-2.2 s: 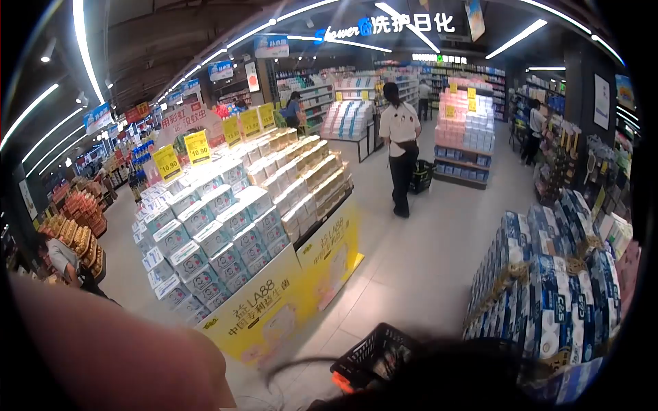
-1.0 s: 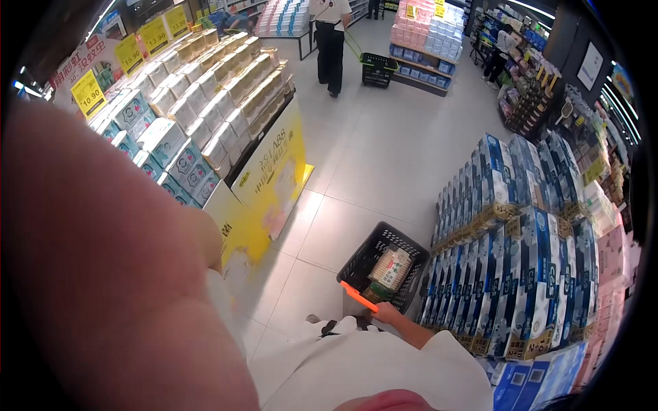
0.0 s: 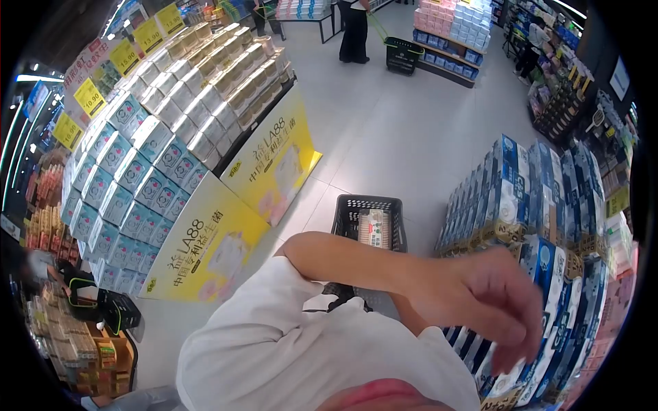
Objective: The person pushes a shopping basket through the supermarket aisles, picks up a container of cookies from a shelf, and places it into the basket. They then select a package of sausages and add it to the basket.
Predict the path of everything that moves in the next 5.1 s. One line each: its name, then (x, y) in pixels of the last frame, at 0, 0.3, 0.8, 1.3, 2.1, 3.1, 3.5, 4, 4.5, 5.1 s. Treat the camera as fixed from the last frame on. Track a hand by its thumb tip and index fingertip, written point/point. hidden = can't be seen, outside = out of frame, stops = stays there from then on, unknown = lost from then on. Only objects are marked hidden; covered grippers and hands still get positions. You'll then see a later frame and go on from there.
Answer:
black wheeled shopping basket with orange handle: (368, 228) (367, 197) (366, 181) (373, 183) (356, 194) (296, 240) (267, 271) (245, 304) (223, 331) (216, 359)
left hand: (509, 345)/(524, 355) (438, 44)/(503, 45) (425, 110)/(445, 122) (381, 225)/(375, 214) (415, 204)/(405, 195) (357, 207)/(338, 204) (321, 233)/(300, 231) (279, 259)/(267, 265) (253, 309)/(248, 311) (251, 342)/(245, 340)
right hand: (398, 309)/(403, 307) (383, 267)/(388, 267) (372, 227)/(377, 227) (391, 218)/(391, 213) (404, 172)/(401, 172) (323, 187)/(323, 187) (286, 216)/(287, 215) (247, 251)/(248, 249) (227, 294)/(228, 295) (226, 320)/(227, 319)

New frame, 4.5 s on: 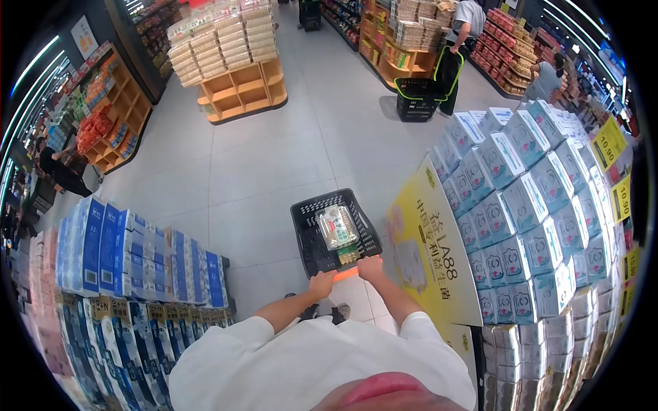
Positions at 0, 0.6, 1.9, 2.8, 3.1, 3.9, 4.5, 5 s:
black wheeled shopping basket with orange handle: (336, 235) (321, 199) (366, 132) (399, 104) (419, 103) (466, 107) (479, 109) (498, 109)
left hand: (331, 282)/(335, 275) (308, 250)/(314, 245) (334, 151)/(337, 147) (373, 109)/(373, 111) (393, 105)/(393, 106) (444, 104)/(443, 106) (462, 107)/(461, 111) (481, 107)/(479, 108)
right hand: (364, 269)/(364, 268) (344, 245)/(345, 245) (343, 151)/(345, 154) (375, 113)/(379, 119) (395, 109)/(399, 114) (447, 108)/(448, 112) (464, 111)/(466, 116) (485, 108)/(485, 112)

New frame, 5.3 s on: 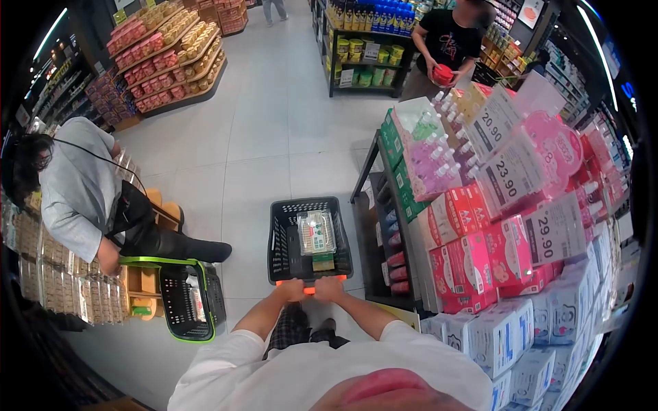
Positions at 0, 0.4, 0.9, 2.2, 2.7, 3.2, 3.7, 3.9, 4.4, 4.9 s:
black wheeled shopping basket with orange handle: (309, 241) (300, 201) (293, 163) (285, 84) (290, 71) (296, 53) (295, 38) (292, 33) (286, 29) (290, 20)
left hand: (309, 296)/(301, 292) (302, 252)/(299, 249) (300, 205)/(298, 206) (289, 103)/(285, 106) (290, 81)/(288, 84) (290, 65)/(286, 68) (292, 47)/(289, 50) (291, 41)/(290, 43) (291, 31)/(289, 34) (291, 25)/(289, 27)
right hand: (318, 293)/(322, 290) (311, 251)/(317, 249) (307, 207)/(313, 206) (292, 105)/(298, 107) (296, 79)/(299, 82) (294, 63)/(296, 66) (295, 47)/(298, 49) (295, 41)/(298, 43) (294, 36)/(297, 37) (293, 25)/(297, 27)

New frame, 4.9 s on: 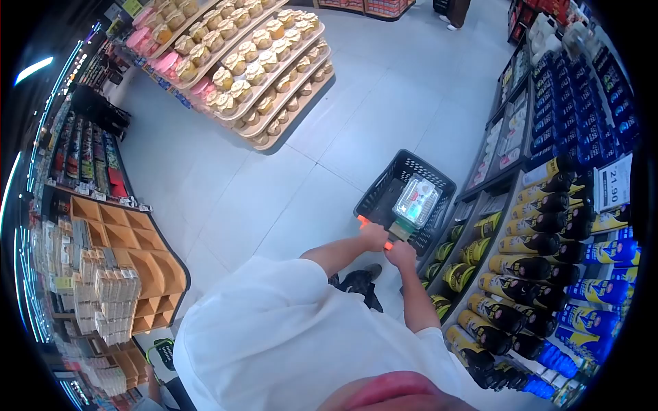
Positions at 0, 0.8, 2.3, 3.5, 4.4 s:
black wheeled shopping basket with orange handle: (405, 201) (444, 118) (479, 44) (486, 30) (484, 16)
left hand: (379, 245)/(377, 242) (436, 152)/(431, 151) (477, 58)/(472, 58) (481, 40)/(477, 41) (487, 22)/(485, 23)
right hand: (385, 249)/(395, 251) (438, 160)/(444, 163) (480, 62)/(482, 66) (485, 41)/(487, 45) (490, 31)/(492, 35)

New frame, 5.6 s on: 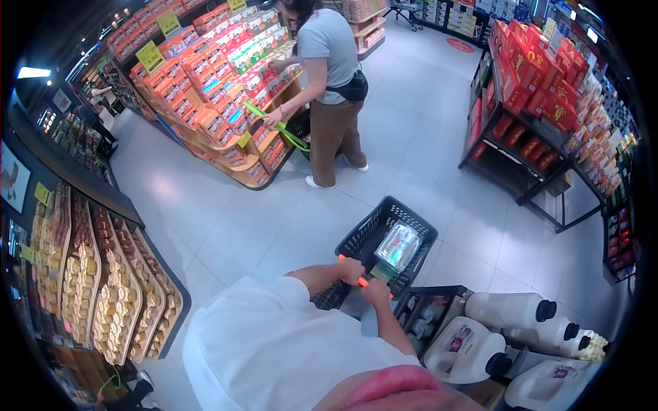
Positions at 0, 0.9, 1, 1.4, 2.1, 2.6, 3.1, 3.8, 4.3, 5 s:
black wheeled shopping basket with orange handle: (388, 245) (423, 186) (429, 181) (448, 158) (448, 111) (449, 86) (448, 71) (446, 57) (451, 50) (453, 42)
left hand: (358, 284)/(356, 277) (406, 220)/(405, 216) (414, 211)/(413, 208) (434, 186)/(433, 185) (452, 133)/(451, 132) (453, 103)/(450, 103) (448, 84)/(447, 85) (446, 66)/(443, 68) (445, 58)/(443, 59) (447, 48)/(445, 50)
right hand: (361, 288)/(370, 287) (413, 227)/(419, 230) (419, 221)/(424, 223) (442, 190)/(446, 192) (457, 134)/(460, 135) (456, 104)/(459, 106) (454, 83)/(455, 86) (449, 68)/(452, 72) (449, 55)/(451, 60) (451, 44)/(453, 48)

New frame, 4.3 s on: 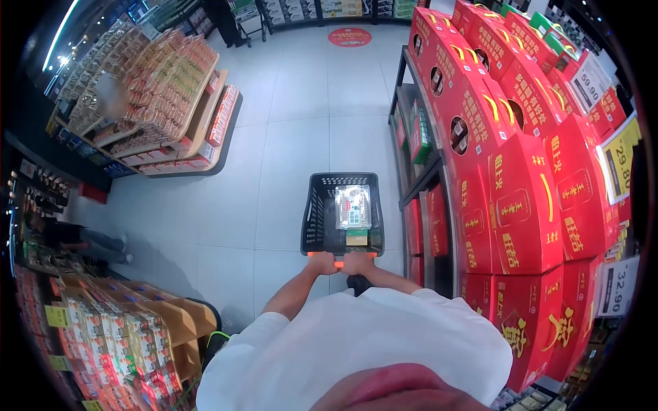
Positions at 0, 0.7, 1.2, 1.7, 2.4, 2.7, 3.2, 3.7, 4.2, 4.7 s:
black wheeled shopping basket with orange handle: (342, 215) (342, 158) (326, 126) (333, 105) (344, 68) (348, 53) (353, 37) (371, 22) (392, 20) (403, 19)
left hand: (334, 268)/(331, 264) (333, 206)/(330, 204) (337, 162)/(335, 162) (339, 130)/(337, 131) (329, 88)/(325, 90) (332, 68)/(328, 69) (339, 50)/(340, 51) (348, 26)/(349, 21) (327, 43)/(323, 47) (387, 11)/(384, 17)
right hand: (340, 270)/(349, 265) (340, 199)/(346, 198) (340, 165)/(349, 163) (344, 128)/(349, 128) (335, 85)/(338, 88) (336, 71)/(338, 73) (342, 49)/(347, 52) (358, 29)/(360, 33) (376, 24)/(380, 26) (397, 29)/(394, 32)

